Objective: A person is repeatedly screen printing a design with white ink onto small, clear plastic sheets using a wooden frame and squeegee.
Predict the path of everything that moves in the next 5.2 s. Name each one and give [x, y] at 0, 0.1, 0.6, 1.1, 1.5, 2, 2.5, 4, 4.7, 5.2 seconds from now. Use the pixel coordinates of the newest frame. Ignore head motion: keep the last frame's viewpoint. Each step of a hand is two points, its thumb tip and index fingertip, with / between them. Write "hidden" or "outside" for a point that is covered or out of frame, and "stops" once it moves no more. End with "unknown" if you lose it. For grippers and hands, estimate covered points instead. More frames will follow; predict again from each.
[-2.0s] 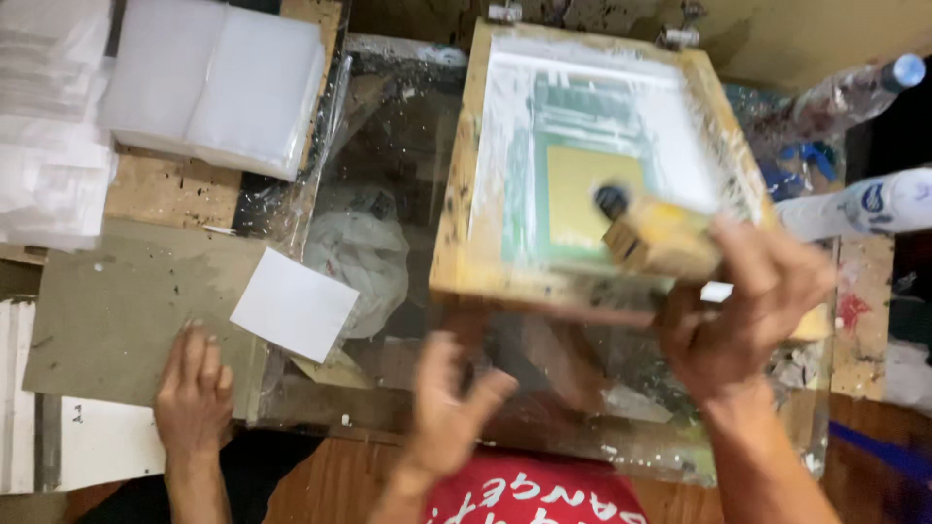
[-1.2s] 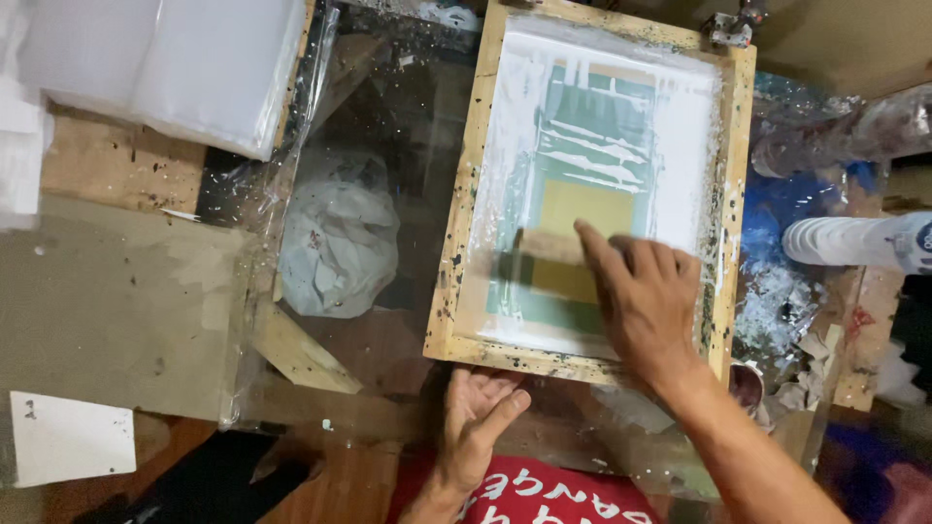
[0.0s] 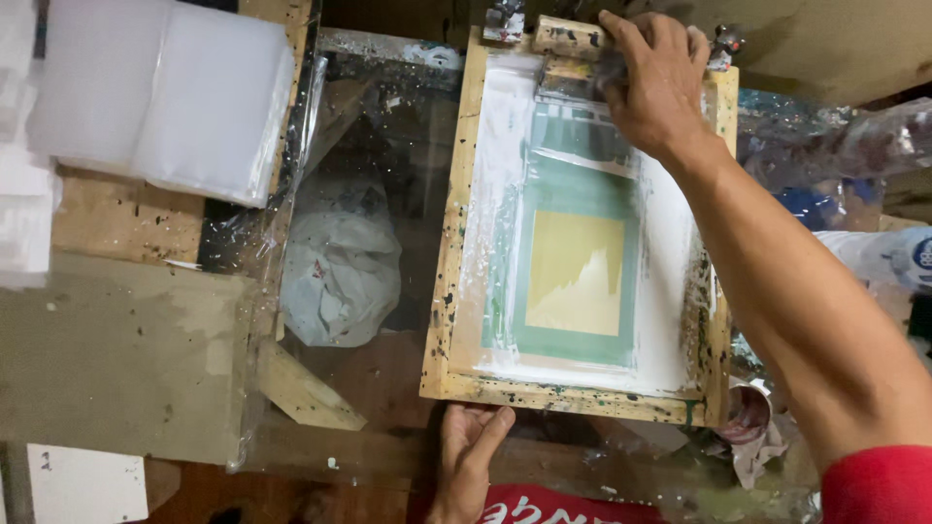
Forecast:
small clear plastic sheet: hidden hidden hidden hidden hidden hidden [187, 108] [291, 416] [401, 507] [385, 513]
left hand: [506, 418]/[498, 401] [507, 419]/[504, 402] [489, 413]/[466, 424] [495, 392]/[478, 397] [389, 451]/[386, 429] [205, 294]/[202, 275] [190, 213]/[182, 203] [299, 481]/[312, 473] [381, 518]/[385, 492] [360, 523]/[361, 487]
right hand: [620, 93]/[610, 24] [630, 105]/[627, 34] [772, 429]/[809, 403] [682, 459]/[747, 431] [717, 423]/[757, 402] [332, 175]/[330, 148] [268, 63]/[261, 33] [334, 426]/[335, 431] [437, 518]/[445, 507] [413, 519]/[429, 521]

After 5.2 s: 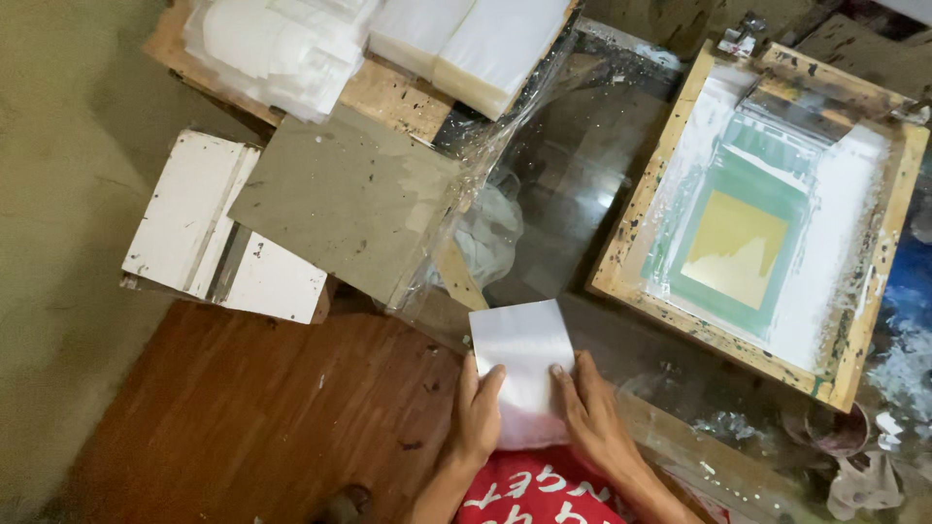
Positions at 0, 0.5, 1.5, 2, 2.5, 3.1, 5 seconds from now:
wooden screen printing frame: [765, 218] [765, 218] [765, 218] [765, 218] [778, 208] [880, 147] [863, 148]
small clear plastic sheet: [524, 373] [509, 384] [549, 377] [547, 382] [615, 351] [710, 273] [660, 314]
left hand: [499, 374]/[501, 351] [487, 384]/[495, 356] [518, 384]/[522, 377] [519, 377]/[509, 361] [588, 331]/[592, 328] [699, 221]/[706, 202] [632, 234]/[627, 242]
right hand: [559, 376]/[562, 393] [550, 359]/[559, 315] [591, 380]/[599, 348] [664, 382]/[697, 355] [790, 358]/[851, 321] outside outside

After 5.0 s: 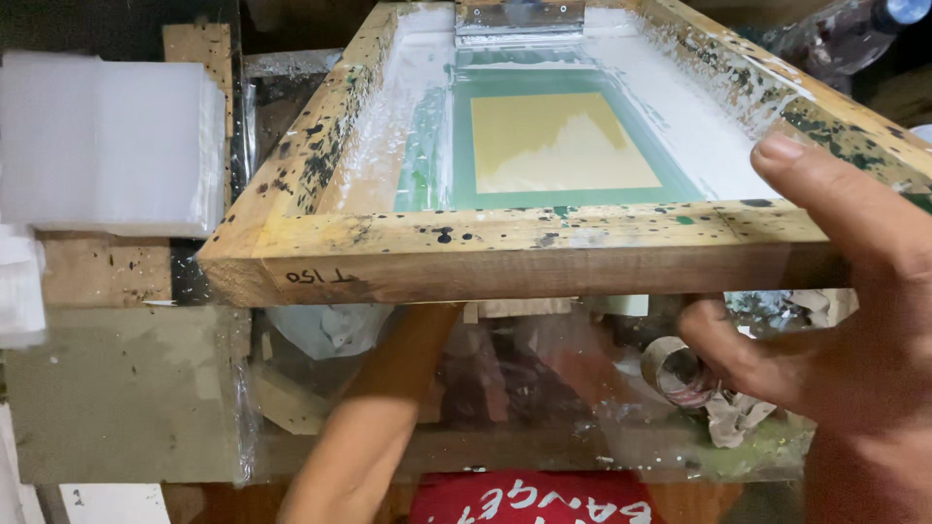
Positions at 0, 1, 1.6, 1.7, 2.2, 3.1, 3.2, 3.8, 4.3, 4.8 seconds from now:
wooden screen printing frame: [561, 124] [562, 115] [558, 123] [551, 141] [550, 189] [529, 208] [532, 208] [536, 212] [529, 205] [528, 204]
wooden squeegee: [520, 17] [520, 17] [520, 17] [520, 17] [520, 17] [520, 17] [520, 28] [528, 44] [521, 148] [544, 344]
left hand: [456, 241]/[458, 249] [506, 334]/[487, 273] [503, 331]/[487, 293] [489, 367]/[478, 335] [447, 442]/[418, 418] [466, 399]/[456, 383] [465, 394]/[457, 378] [472, 395]/[471, 382] [468, 400]/[463, 382] [467, 401]/[453, 418]
right hand: [707, 282]/[792, 167] [715, 296]/[796, 141] [741, 275]/[759, 174] [686, 319]/[765, 236] [635, 419]/[678, 408] [645, 194]/[657, 155] [546, 93]/[545, 7] [525, 56]/[524, 28] [514, 165]/[514, 148] [552, 387]/[538, 352]

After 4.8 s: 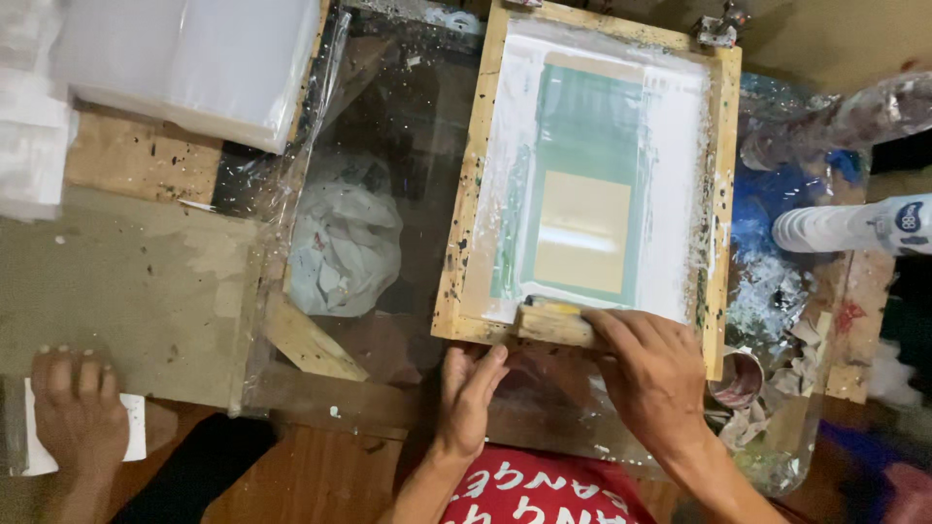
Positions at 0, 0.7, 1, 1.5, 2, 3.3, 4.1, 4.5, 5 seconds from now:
wooden screen printing frame: [594, 189] [592, 188] [589, 185] [590, 181] [585, 181] [582, 187] [584, 193] [612, 169] [700, 76]
wooden squeegee: [580, 323] [592, 207] [573, 272] [581, 190] [571, 281] [568, 276] [580, 153] [729, 274] outside
left hand: [500, 362]/[480, 377] [504, 349]/[495, 354] [499, 346]/[486, 352] [502, 347]/[493, 346] [502, 344]/[488, 361] [510, 343]/[496, 351] [504, 353]/[492, 360] [521, 346]/[531, 342] [542, 159]/[527, 185]
right hand: [595, 357]/[591, 321] [604, 234]/[610, 183] [584, 296]/[576, 250] [586, 216]/[585, 169] [590, 304]/[575, 261] [580, 302]/[568, 256] [585, 171]/[582, 134] [763, 318]/[793, 262] [908, 128]/outside

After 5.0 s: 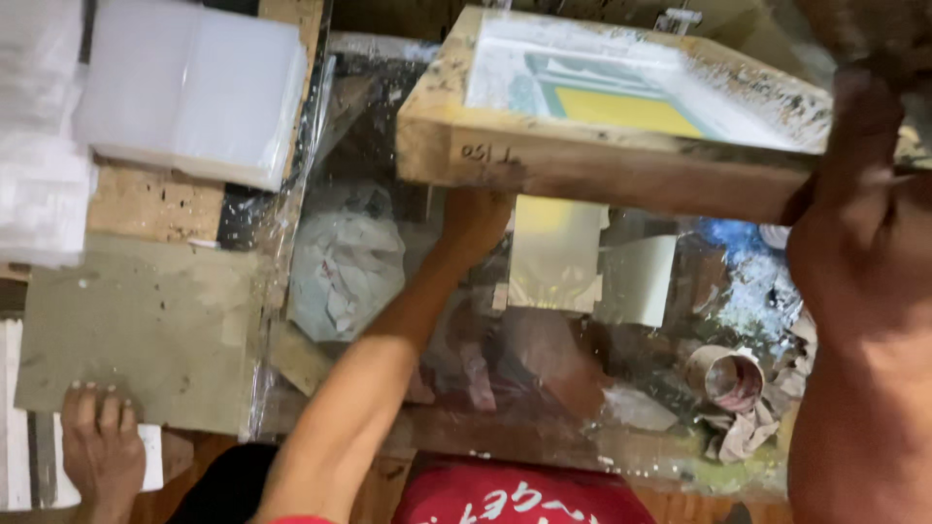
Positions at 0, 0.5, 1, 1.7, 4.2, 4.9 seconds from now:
wooden screen printing frame: [641, 102] [591, 183] [572, 199] [567, 205] [639, 131] [582, 204]
wooden squeegee: [881, 36] [651, 313] [556, 308] [554, 211] [846, 99] [614, 261]
small clear plastic sheet: [555, 247] hidden hidden hidden [387, 254] [233, 358]
left hand: [515, 184]/[504, 209] [453, 367]/[491, 350] [479, 364]/[479, 376] [488, 371]/[481, 358] [307, 280]/[296, 269] [535, 418]/[511, 388]
right hand: [834, 137]/[868, 85] [637, 343]/[694, 309] [584, 328]/[558, 286] [569, 230]/[558, 190] [840, 153]/[840, 184] [647, 294]/[646, 253]

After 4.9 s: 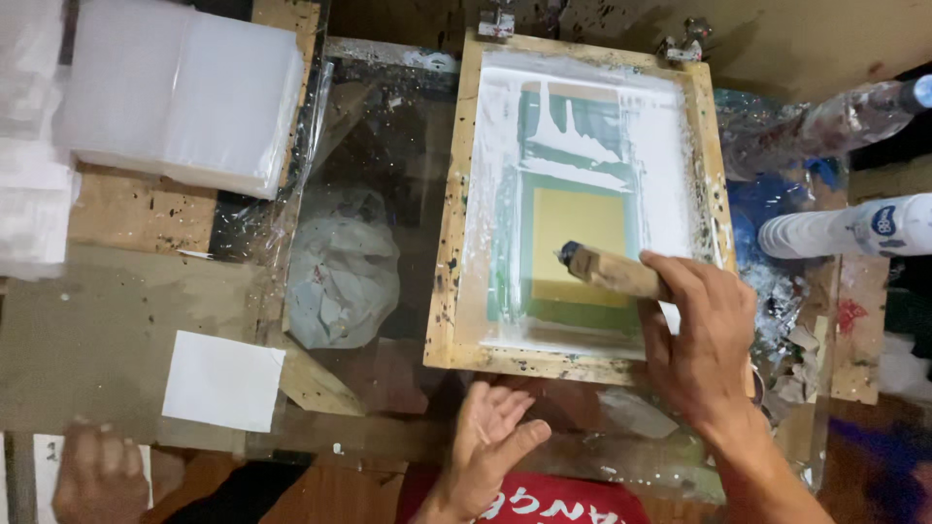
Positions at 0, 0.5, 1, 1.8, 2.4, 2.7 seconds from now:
wooden screen printing frame: [585, 215] [572, 215] stops
wooden squeegee: [619, 274] [558, 148] [557, 342] [558, 289] [555, 287] [550, 170]
left hand: [540, 433]/[512, 400] [529, 420]/[505, 404] [534, 408]/[516, 389] [509, 388]/[497, 402] [508, 387]/[509, 388] [515, 380]/[511, 379]
right hand: [652, 306]/[652, 265] [586, 168]/[565, 138] [589, 360]/[569, 330] [581, 311]/[566, 262] [579, 313]/[558, 270] [564, 204]/[555, 151]

